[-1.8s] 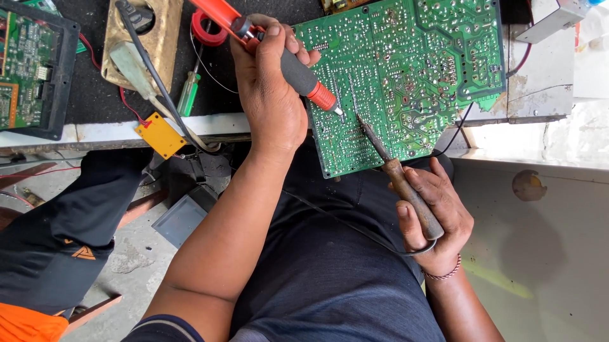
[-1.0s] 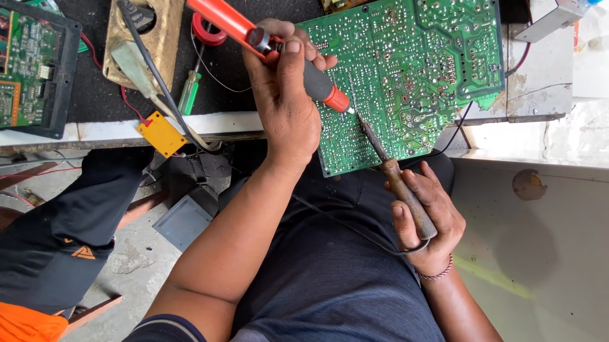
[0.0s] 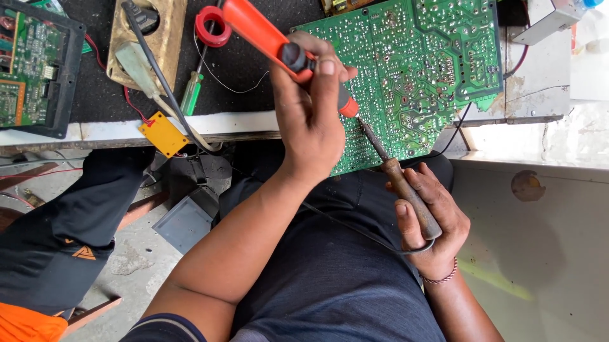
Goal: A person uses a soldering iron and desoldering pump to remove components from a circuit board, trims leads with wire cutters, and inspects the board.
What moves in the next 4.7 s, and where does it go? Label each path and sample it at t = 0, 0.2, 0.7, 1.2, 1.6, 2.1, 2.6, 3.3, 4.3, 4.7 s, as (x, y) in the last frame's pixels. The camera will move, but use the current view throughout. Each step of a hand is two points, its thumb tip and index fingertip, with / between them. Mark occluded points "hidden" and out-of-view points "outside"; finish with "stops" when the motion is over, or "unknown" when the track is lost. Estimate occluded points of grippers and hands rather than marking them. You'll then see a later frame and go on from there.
red and grey desoldering pump: (297, 63) (324, 74) (279, 61) (240, 78) (243, 67) (254, 54) (269, 52) (276, 54) (286, 57) (288, 59)
wooden-handled soldering iron: (397, 176) (397, 176) (414, 181) (418, 181) (418, 184) (416, 187) (401, 178) stops
left hand: (330, 65)/(327, 59) (358, 82)/(350, 72) (299, 55)/(301, 49) (208, 28)/(251, 66) (215, 28)/(243, 45) (228, 11)/(247, 27) (282, 34)/(269, 22) (296, 41)/(283, 29) (315, 54)/(304, 36) (317, 55)/(309, 41)
right hand: (402, 202)/(409, 174) (402, 203)/(409, 173) (419, 210)/(428, 179) (423, 210)/(433, 176) (427, 219)/(435, 180) (425, 217)/(431, 184) (410, 204)/(418, 176) (400, 206)/(409, 177) stops

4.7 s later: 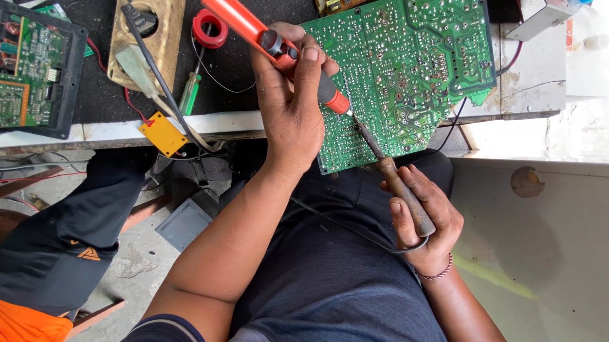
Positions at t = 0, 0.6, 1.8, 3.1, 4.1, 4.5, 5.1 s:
red and grey desoldering pump: (282, 57) (294, 69) (263, 78) (278, 76) (233, 73) (229, 71) (248, 75)
wooden-handled soldering iron: (392, 174) (391, 174) (411, 198) (399, 220) (417, 215) (417, 210) (437, 183)
left hand: (310, 52)/(301, 40) (323, 71)/(322, 64) (193, 24)/(260, 58) (253, 20)/(271, 30) outside/(228, 62) (178, 4)/(213, 35) (166, 10)/(235, 41)
right hand: (396, 201)/(404, 174) (396, 202)/(404, 175) (422, 237)/(428, 198) (418, 264)/(418, 221) (436, 259)/(440, 216) (436, 255)/(439, 212) (429, 238)/(449, 206)

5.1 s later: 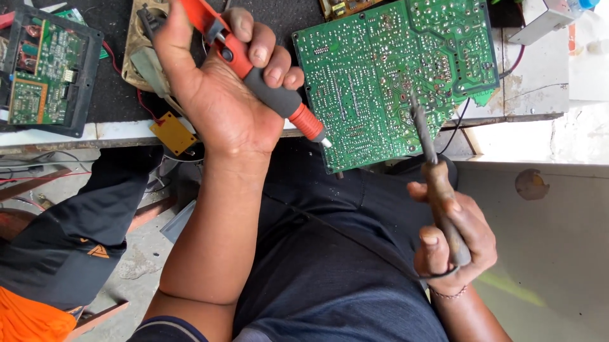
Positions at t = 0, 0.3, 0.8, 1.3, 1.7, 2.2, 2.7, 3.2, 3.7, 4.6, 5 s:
red and grey desoldering pump: (252, 74) (264, 54) (288, 53) (289, 54) (283, 55) (287, 55) (293, 55) (294, 55) (310, 68) (360, 152) (303, 137)
wooden-handled soldering iron: (437, 181) (409, 171) (401, 169) (396, 170) (394, 171) (393, 172) (393, 173) (394, 173) (394, 172) (409, 150) (297, 93)
left hand: (175, 11)/(241, 42) (260, 29)/(257, 14) (297, 40)/(288, 17) (295, 40)/(285, 16) (288, 41)/(277, 15) (303, 45)/(291, 21) (311, 47)/(303, 23) (313, 49)/(303, 23) (342, 73)/(334, 50) (393, 194)/(361, 185) (316, 149)/(306, 156)
right hand: (430, 234)/(449, 202) (412, 201)/(427, 168) (406, 194)/(415, 166) (401, 196)/(409, 169) (397, 197)/(405, 169) (394, 199)/(402, 172) (392, 199)/(401, 173) (396, 198)/(404, 173) (396, 198)/(404, 173) (395, 199)/(438, 177) (311, 174)/(324, 127)

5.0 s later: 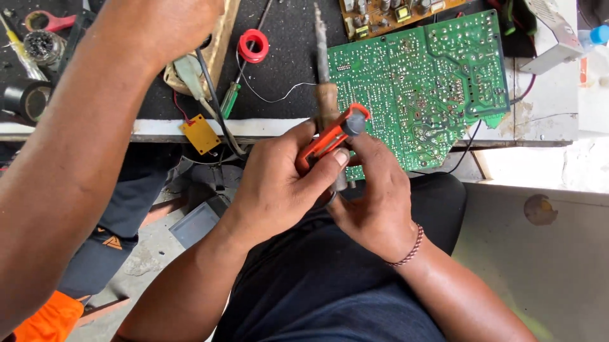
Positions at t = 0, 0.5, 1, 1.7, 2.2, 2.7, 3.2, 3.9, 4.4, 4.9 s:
red and grey desoldering pump: (328, 143) (326, 130) (327, 135) (342, 130) (209, 21) outside (203, 5) (299, 70) (307, 77) (307, 77)
wooden-handled soldering iron: (326, 103) (331, 86) (335, 87) (354, 85) hidden hidden hidden outside stops
left hand: (340, 155)/(329, 161) (338, 145)/(330, 142) (340, 150)/(328, 146) (348, 145)/(364, 76) unknown
right hand: (330, 179)/(348, 135) (417, 205)/(448, 167) (425, 234)/(449, 209) (418, 240)/(435, 215) (414, 237)/(430, 210) (394, 231)/(405, 205) (396, 231)/(406, 206) (422, 228)/(431, 209) (414, 174)/(406, 175) (413, 166)/(410, 168)

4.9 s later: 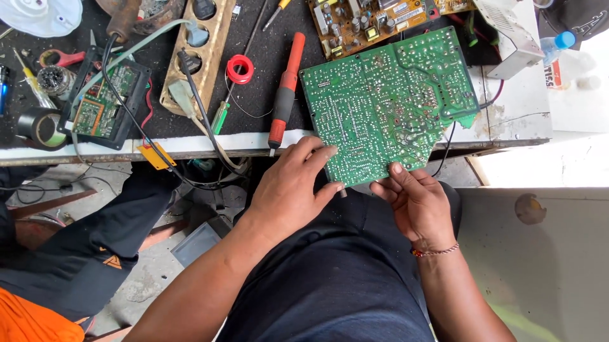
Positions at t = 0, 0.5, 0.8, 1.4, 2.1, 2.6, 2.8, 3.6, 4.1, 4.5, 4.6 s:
large green and tan circuit board: (386, 105) (439, 105) (451, 109) (492, 137) (390, 169) (379, 168) (365, 171) (340, 163) (352, 170) (359, 161) (360, 156)
clear purple-handled screwdriver: hidden hidden hidden hidden (452, 70) (452, 70) (452, 70) (449, 70) (463, 52) (566, 120) (571, 155)
left hand: (336, 186)/(334, 149) (353, 150)/(307, 84) (364, 126)/(333, 88) (367, 109)/(359, 32) (331, 161)/(338, 127) (338, 179)/(337, 146) (329, 179)/(338, 157) (312, 189)/(314, 193) (324, 199)/(325, 213) (333, 200)/(336, 202) (335, 199)/(334, 195)
right hand: (397, 169)/(395, 172) (419, 190)/(423, 202) (418, 194)/(421, 216) (467, 182)/(468, 183) (460, 184)/(466, 171) (444, 189)/(443, 166) (430, 181)/(437, 156) (460, 85)/(463, 70) (465, 86)/(475, 79) (542, 138)/(539, 128) (546, 171)/(548, 163)

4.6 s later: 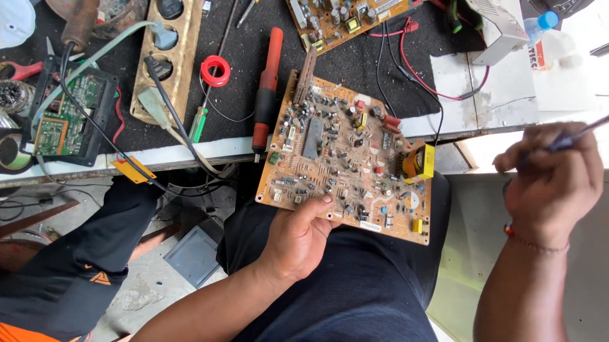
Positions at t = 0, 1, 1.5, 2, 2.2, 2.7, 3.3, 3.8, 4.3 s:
large green and tan circuit board: (349, 157) (379, 148) (376, 152) (376, 151) stops
clear purple-handled screwdriver: (561, 143) (491, 163) (514, 168) (384, 210) (381, 205) (378, 202) (374, 198) stops
left hand: (326, 200)/(325, 197) (336, 201)/(350, 181) (331, 195)/(345, 180) (339, 191)/(348, 177) stops
right hand: (536, 159)/(538, 151) (465, 170)/(448, 146) (479, 160)/(498, 149) (383, 222)/(379, 199) (385, 215)/(378, 193) (384, 213)/(375, 190) (382, 210)/(372, 189) (381, 213)/(368, 189) (382, 209)/(366, 186)

